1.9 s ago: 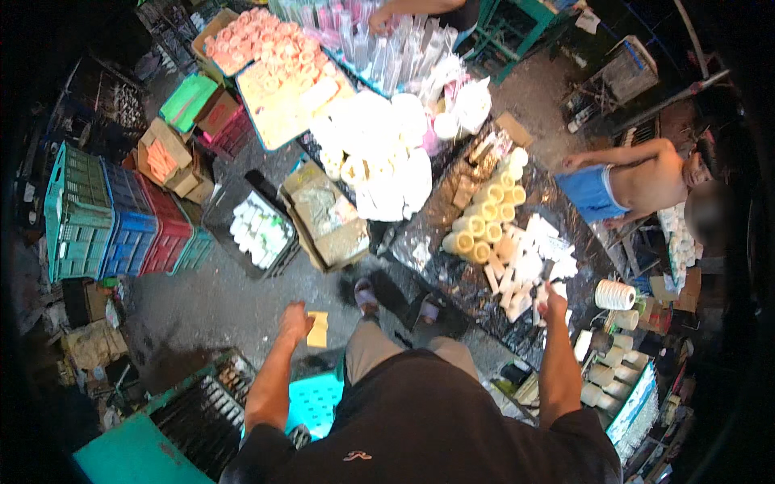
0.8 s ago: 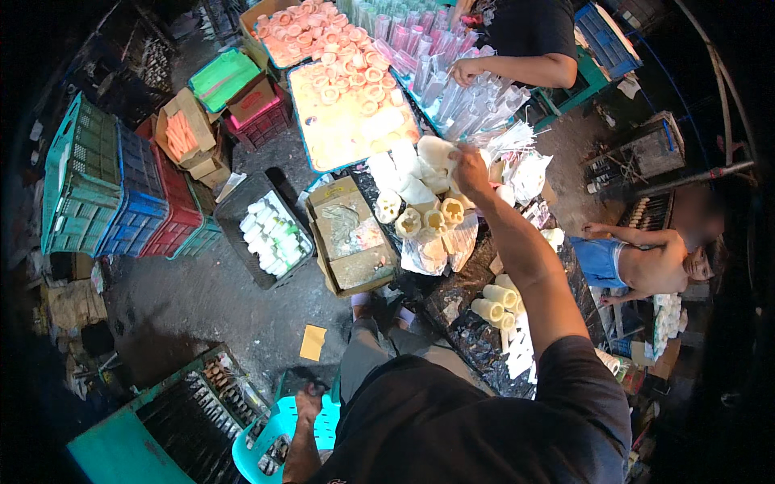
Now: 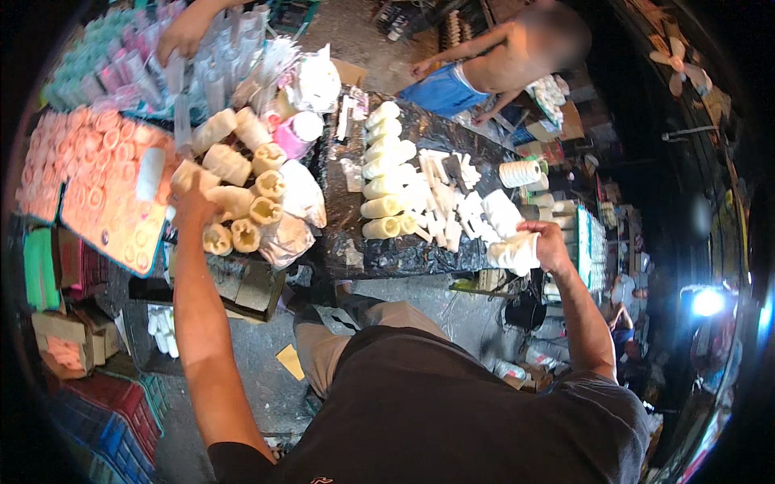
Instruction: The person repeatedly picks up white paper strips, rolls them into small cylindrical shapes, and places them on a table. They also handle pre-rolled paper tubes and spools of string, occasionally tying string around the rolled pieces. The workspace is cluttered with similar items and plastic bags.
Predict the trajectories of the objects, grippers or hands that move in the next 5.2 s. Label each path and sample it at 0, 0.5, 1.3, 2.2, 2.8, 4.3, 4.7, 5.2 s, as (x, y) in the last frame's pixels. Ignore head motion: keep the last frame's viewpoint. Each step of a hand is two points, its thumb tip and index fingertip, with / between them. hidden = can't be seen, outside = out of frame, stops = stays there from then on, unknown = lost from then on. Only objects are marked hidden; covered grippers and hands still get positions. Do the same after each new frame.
white cylindrical mold: hidden hidden hidden hidden hidden (238, 136) (191, 143) (408, 205)
white ribbed mold: (515, 252) (503, 277) (506, 213) (507, 203) stops
bunch of white molds: (208, 191) (186, 187) (471, 228) (475, 194) hidden (475, 197) stops
white ribbed mold: hidden hidden hidden hidden (238, 133) (462, 293) (472, 318) (489, 189)
white cylindrical mold: hidden hidden hidden hidden hidden (226, 126) (173, 134) (397, 209)
left hand: (215, 209)/(193, 172) (179, 192)/(165, 183) (472, 231)/(462, 216) (480, 214)/(475, 202) (207, 274)/(192, 271) (241, 135)/(241, 135) (186, 144)/(187, 141) (405, 228)/(406, 214)
right hand: (515, 236)/(514, 231) (505, 266)/(504, 264) (495, 217)/(493, 203) (499, 201)/(503, 193) (241, 156)/(235, 148) (465, 294)/(460, 291) (477, 314)/(473, 314) (495, 203)/(498, 193)

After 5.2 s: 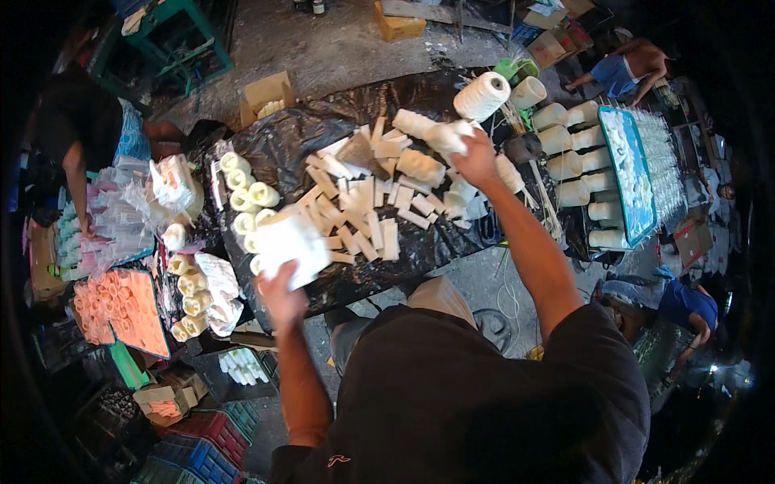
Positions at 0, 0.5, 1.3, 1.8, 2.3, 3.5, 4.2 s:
white cylindrical mold: (286, 250) (403, 210) (322, 319) (324, 335) (338, 307) (376, 276) (353, 305)
white cylindrical mold: (306, 240) (387, 180) stops
left hand: (291, 278)/(287, 261) (401, 226)/(384, 213) (342, 312)/(314, 303) (344, 331)/(322, 322) (359, 304)/(336, 295) (394, 276)/(372, 265) (372, 302)/(349, 292)
right hand: (453, 158)/(455, 140) (468, 202)/(470, 187) (382, 246)/(386, 228) (346, 250)/(325, 241) (407, 259)/(393, 252) (515, 202)/(518, 196) (503, 228)/(504, 227)

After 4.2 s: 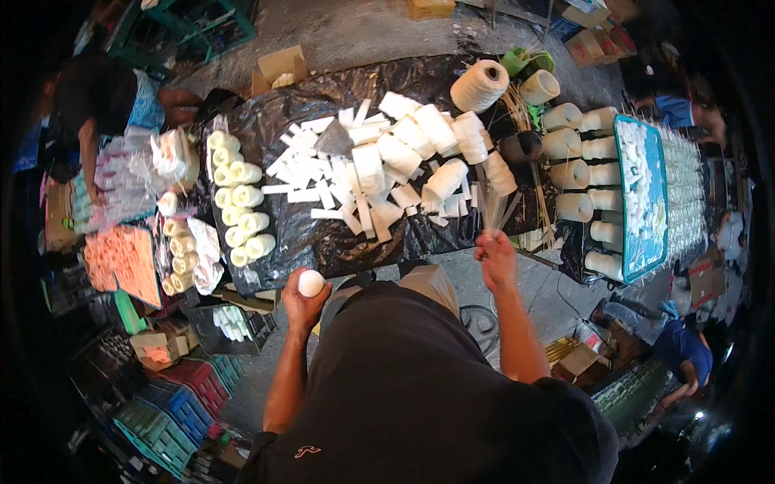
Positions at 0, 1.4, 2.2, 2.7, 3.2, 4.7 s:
white cylindrical mold: (311, 284) (355, 252) (333, 259) (300, 262) (274, 286) (281, 284)
thin wick stick: (493, 215) (375, 228) (392, 237) (408, 245) (335, 304) (329, 322)
left hand: (329, 284)/(310, 272) (363, 274)/(371, 239) (344, 274)/(349, 245) (310, 264)/(304, 248) (285, 283)/(273, 271) (287, 286)/(268, 271)
right hand: (483, 234)/(485, 232) (365, 208)/(366, 205) (349, 168)/(345, 164) (366, 204)/(357, 189) (281, 295)/(272, 290) (288, 296)/(279, 293)

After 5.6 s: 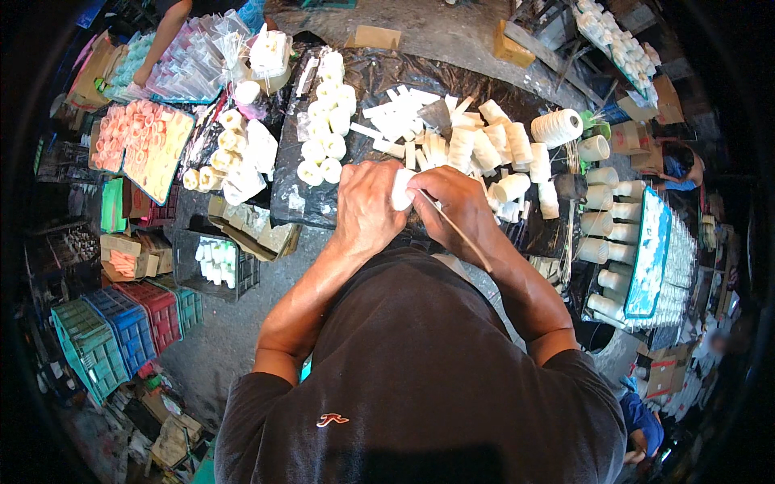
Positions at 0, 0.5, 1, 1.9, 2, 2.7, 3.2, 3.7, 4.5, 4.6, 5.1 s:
white cylindrical mold: (401, 190) (408, 191) (392, 191) (389, 176) (387, 178) (398, 176) (400, 177) (418, 177) (425, 202) (419, 216) (371, 191)
thin wick stick: (458, 230) (468, 216) (424, 172) hidden hidden (357, 149) (357, 155) hidden hidden hidden hidden
left hand: (402, 195)/(400, 169) (406, 196)/(405, 168) (379, 162)/(368, 163) (362, 149)/(379, 148) (363, 151)/(379, 151) (375, 149)/(383, 162) (380, 149)/(390, 166) (397, 159)/(386, 146) (393, 197)/(394, 193) (386, 210)/(397, 206) (361, 203)/(361, 197)
right hand: (416, 199)/(417, 190) (419, 195)/(418, 187) (430, 178)/(428, 169) (386, 180)/(384, 168) (385, 180)/(384, 170) (394, 184)/(390, 169) (394, 183)/(392, 165) (428, 193)/(422, 172) (454, 223)/(450, 189) (434, 244)/(434, 194) (379, 202)/(371, 179)

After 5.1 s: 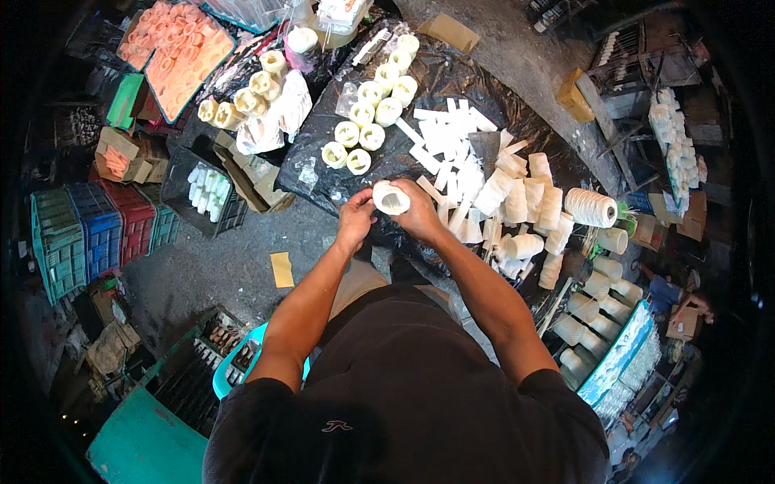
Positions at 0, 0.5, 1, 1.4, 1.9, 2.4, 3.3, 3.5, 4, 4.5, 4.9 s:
white cylindrical mold: (390, 197) (381, 185) (381, 185) (381, 185) (380, 184) (386, 185) (381, 189) (379, 190) (380, 189) (433, 134) (425, 72)
white wax strips: hidden (423, 161) (419, 172) (423, 183) (385, 187) hidden hidden hidden hidden hidden hidden
white wax strip: hidden hidden hidden hidden (432, 188) (423, 190) (387, 188) hidden hidden hidden hidden
left hand: (373, 201)/(375, 193) (369, 212)/(366, 200) (377, 203)/(375, 197) (376, 198)/(377, 191) (373, 207)/(378, 197) (374, 194)/(387, 188) (381, 181)/(386, 178) (381, 181)/(386, 179) (381, 180)/(383, 178) (424, 121)/(427, 120) (418, 58)/(423, 58)
right hand: (392, 209)/(394, 183) (431, 173)/(436, 164) (430, 182)/(430, 174) (422, 192)/(430, 182) (387, 199)/(390, 187) (426, 208)/(434, 207) (382, 206)/(389, 198) (374, 205)/(386, 189) (362, 198)/(383, 180) (420, 144)/(428, 126) (420, 88)/(427, 66)

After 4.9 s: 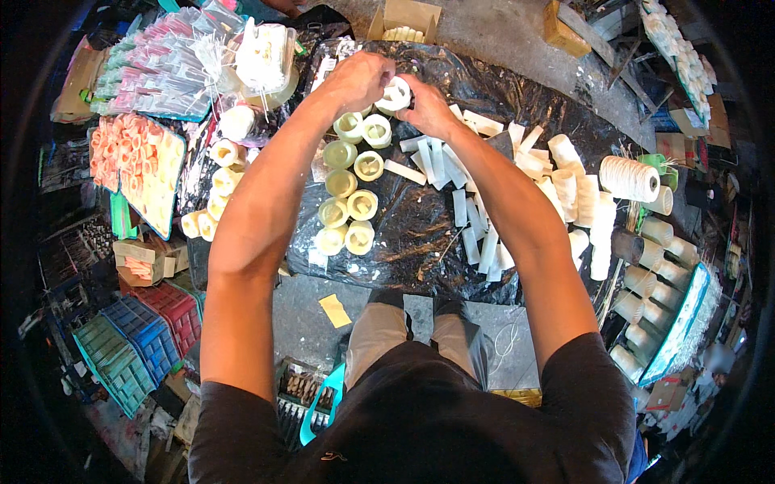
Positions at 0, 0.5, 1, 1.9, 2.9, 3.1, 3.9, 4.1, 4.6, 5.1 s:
white ribbed mold: (599, 260) (599, 260) (599, 260) (446, 282) (415, 277) (396, 292) (394, 310) (396, 310) (407, 304) (415, 302)
thin wick stick: hidden hidden hidden hidden (446, 240) (433, 235) (429, 371) (429, 367) hidden hidden
left hand: (378, 82)/(384, 78) (363, 105)/(364, 97) (422, 299)/(420, 290) (471, 281)/(450, 261) (416, 277)/(402, 258) (412, 298)/(399, 277) (405, 345)/(404, 344) (404, 345)/(405, 345) (404, 340)/(404, 332) (415, 342)/(412, 334)
right hand: (397, 112)/(395, 81) (405, 101)/(393, 64) (534, 256)/(541, 250) (482, 317)/(485, 285) (460, 256)/(455, 246) (449, 240)/(442, 236) (448, 379)/(440, 380) (448, 376)/(440, 375) (440, 382)/(442, 377) (445, 367)/(437, 361)

